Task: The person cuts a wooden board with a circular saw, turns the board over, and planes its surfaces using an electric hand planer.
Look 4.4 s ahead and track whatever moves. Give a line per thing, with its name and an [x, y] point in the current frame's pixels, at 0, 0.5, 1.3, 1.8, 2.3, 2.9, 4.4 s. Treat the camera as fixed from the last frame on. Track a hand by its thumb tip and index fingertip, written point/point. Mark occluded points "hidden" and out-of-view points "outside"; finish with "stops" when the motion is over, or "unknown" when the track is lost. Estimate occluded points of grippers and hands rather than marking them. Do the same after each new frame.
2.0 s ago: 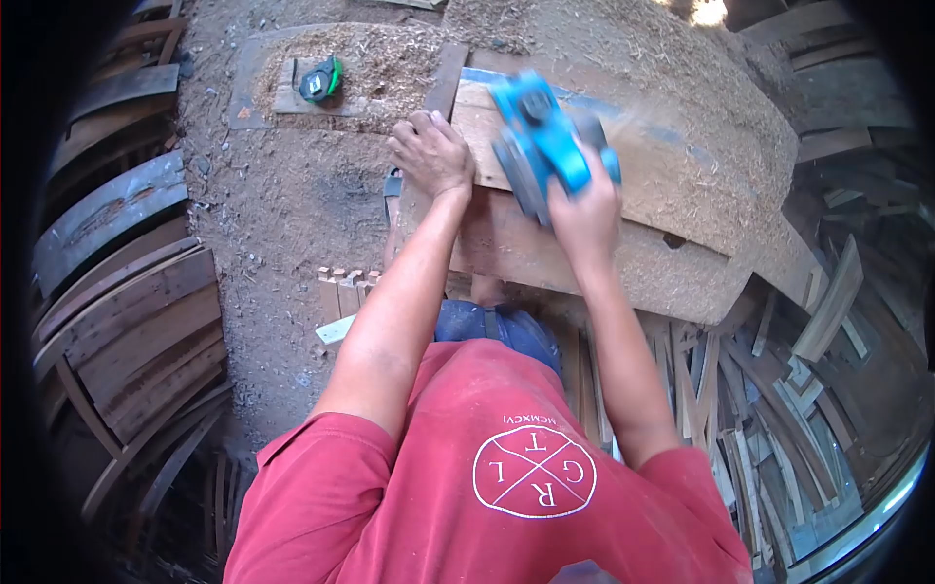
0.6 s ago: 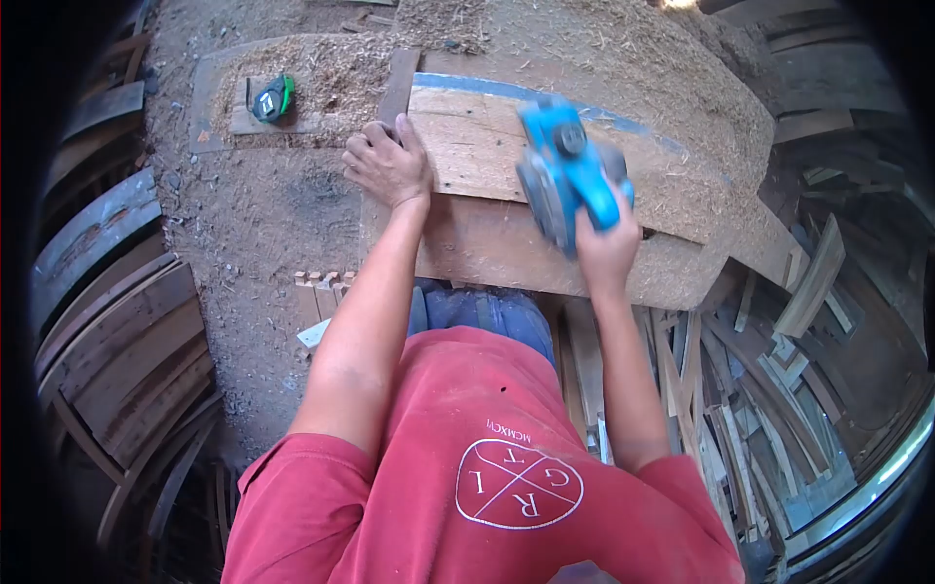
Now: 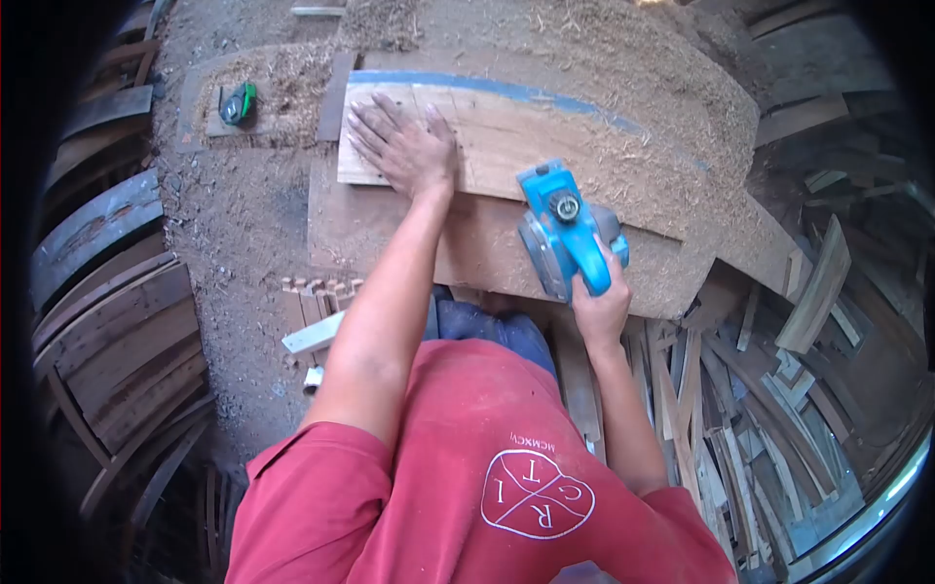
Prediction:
blue electric hand planer: [571, 234] [552, 130] [603, 168] [617, 116] [647, 218] [667, 257] [686, 285]
left hand: [431, 105]/[372, 91] [436, 105]/[402, 76] [434, 106]/[414, 76] [441, 103]/[410, 75] unknown
right hand: [575, 256]/[593, 218] [558, 158]/[573, 120] [613, 197]/[624, 165] [626, 131]/[635, 113] [653, 248]/[667, 222] [673, 275]/[684, 257] [691, 297]/[692, 300]

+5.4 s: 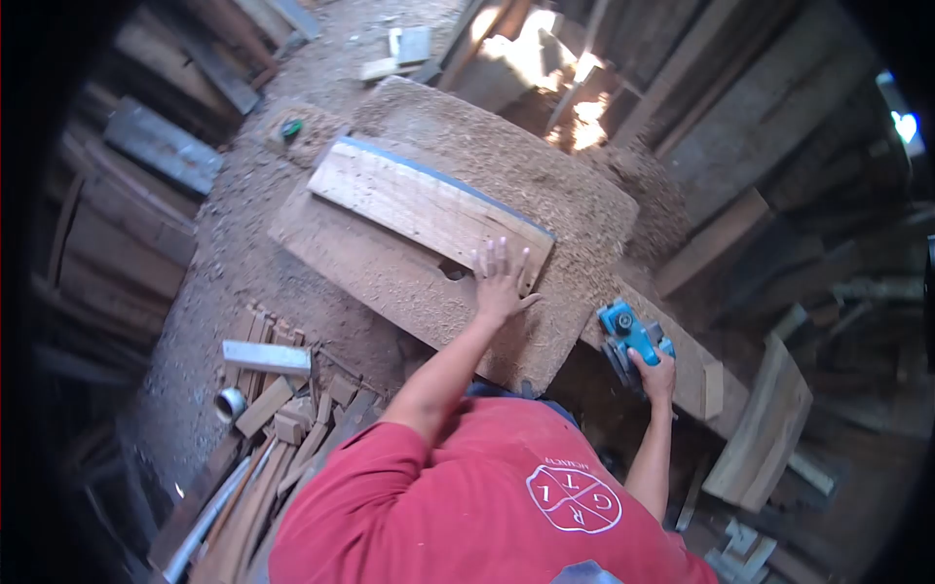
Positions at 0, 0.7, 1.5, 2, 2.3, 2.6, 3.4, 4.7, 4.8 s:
blue electric hand planer: [631, 339] [629, 344] [631, 346] [631, 344] [631, 345] [632, 345] [574, 322] [382, 182] [372, 175]
wooden board with blue edge: [424, 209] [398, 244] [418, 211] [412, 204] [407, 250] [444, 242] [433, 203] stops
left hand: [536, 295]/[519, 246] [456, 339]/[444, 346] [477, 256]/[436, 260] [456, 230]/[419, 228] [441, 354]/[396, 328] [499, 343]/[473, 314] [435, 340]/[414, 332] unknown
right hand: [630, 350]/[641, 359] [634, 345]/[641, 349] [634, 346]/[642, 347] [633, 345]/[642, 348] [635, 346]/[644, 350] [635, 346]/[644, 348] [582, 334]/[589, 319] unknown

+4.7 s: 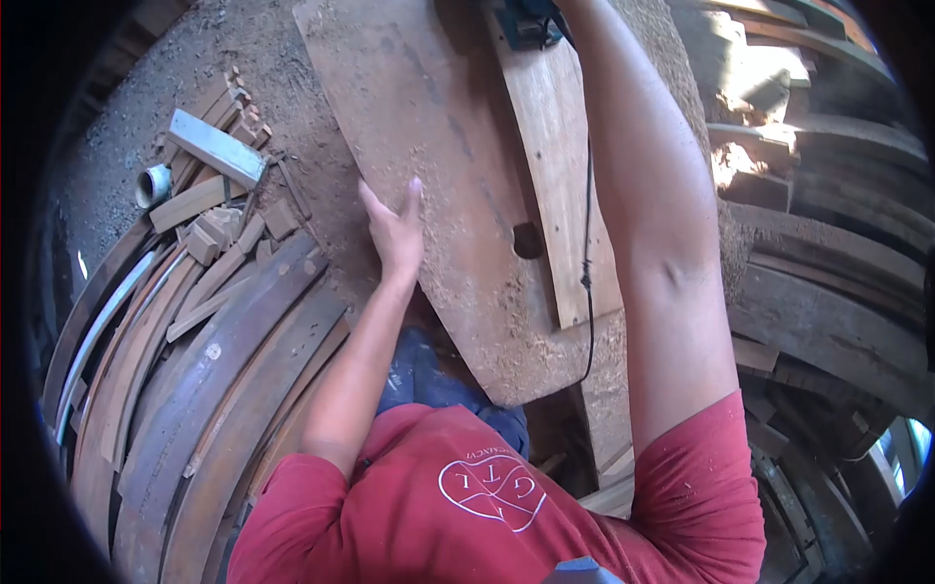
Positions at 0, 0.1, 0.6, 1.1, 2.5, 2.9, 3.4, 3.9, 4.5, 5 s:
blue electric hand planer: [542, 65] [532, 39] [608, 333] [564, 64] [636, 166] outside [635, 185] [642, 242] outside [595, 84]

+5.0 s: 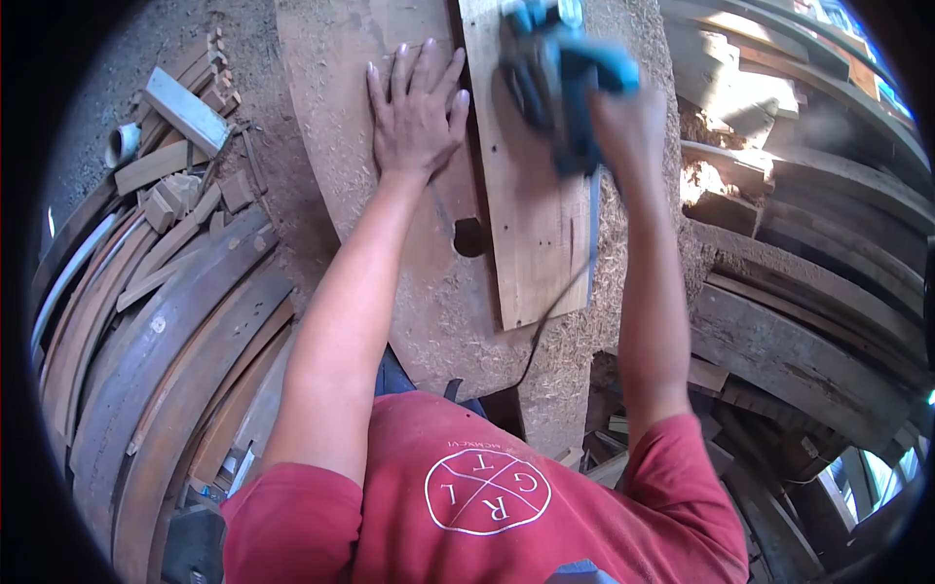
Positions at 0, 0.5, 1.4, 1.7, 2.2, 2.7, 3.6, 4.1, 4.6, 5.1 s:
blue electric hand planer: [562, 80] [561, 263] outside [541, 96] [547, 268] [516, 5] [537, 326] [514, 183] outside [513, 76]
left hand: [462, 94]/[463, 50] [447, 97]/[460, 49] [430, 94]/[422, 45] [422, 90]/[417, 42] [417, 95]/[413, 49] [412, 99]/[414, 71] [405, 98]/[407, 79] [400, 97]/[397, 84] [401, 99]/[404, 84] [406, 96]/[408, 81]
right hand: [588, 86]/[599, 91] [579, 300]/[595, 273] outside [571, 104]/[576, 99] [560, 311]/[578, 284] outside [550, 361]/[566, 332] [538, 219]/[550, 193] outside [542, 72]/[554, 75]

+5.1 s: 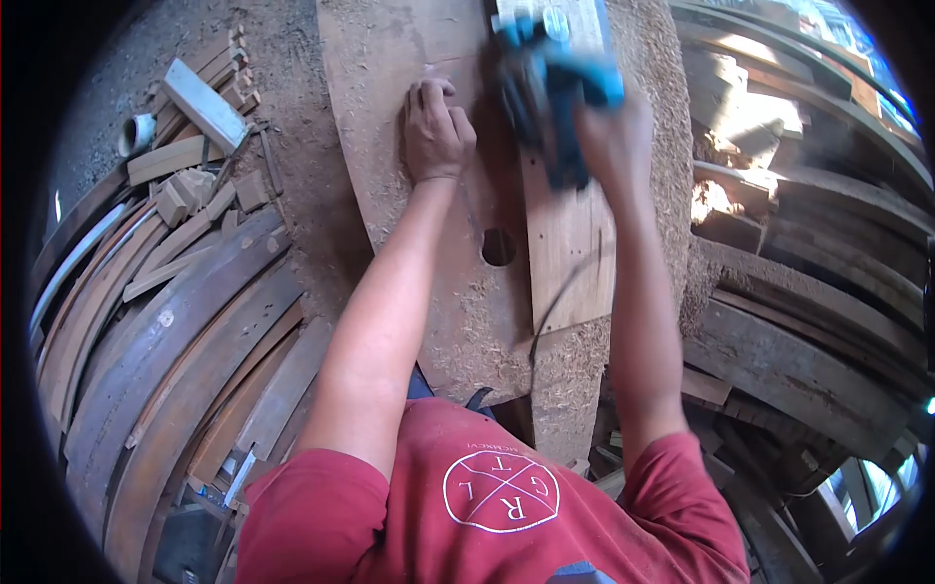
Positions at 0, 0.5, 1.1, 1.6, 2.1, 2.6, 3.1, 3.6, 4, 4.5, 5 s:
blue electric hand planer: [551, 95] [583, 296] outside [597, 164] [606, 265] [574, 25] [584, 20] [615, 335] [625, 223] [600, 29] [604, 30]
left hand: [447, 105]/[449, 91] [492, 104]/[503, 76] [531, 126]/[494, 75] [510, 112]/[499, 73] [524, 119]/[498, 71] stops
right hand: [579, 93]/[588, 96] [592, 331]/[606, 314] outside [621, 178]/[629, 160] [620, 294]/[633, 279] [605, 12]/[618, 13] outside [621, 365]/[636, 346] [641, 252]/[654, 232] [627, 11]/[639, 12] outside

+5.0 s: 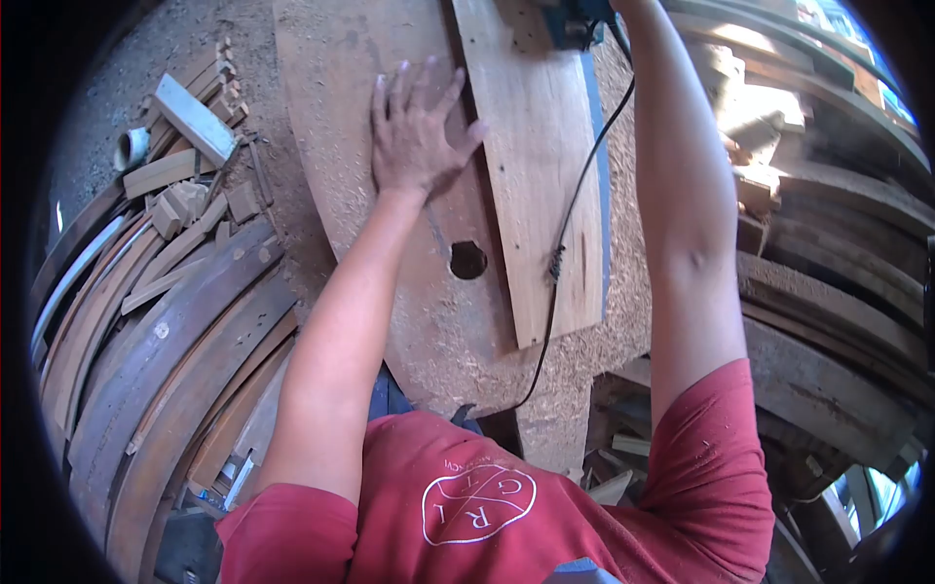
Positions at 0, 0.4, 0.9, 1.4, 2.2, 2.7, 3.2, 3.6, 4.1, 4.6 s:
blue electric hand planer: [573, 20] [589, 349] [562, 160] outside [549, 363] [510, 136] outside [551, 152] [558, 440] [563, 434]
wooden board with blue edge: [539, 146] [539, 146] [539, 146] [539, 146] [539, 146] [539, 146] [539, 146] [539, 146] [546, 154] [503, 179]
left hand: [486, 122]/[461, 69] [469, 114]/[461, 69] [456, 117]/[454, 67] [491, 128]/[456, 71] [434, 106]/[432, 63] [413, 110]/[411, 69] [417, 111]/[418, 91] [427, 110]/[424, 86] [580, 328]/[612, 268] [479, 335]/[534, 297]
right hand: outside [597, 369]/[610, 357] [578, 168]/[604, 158] outside [549, 392]/[572, 378] [523, 138]/[555, 128] outside [563, 198]/[576, 180] [549, 460]/[559, 455] [559, 450]/[570, 443]

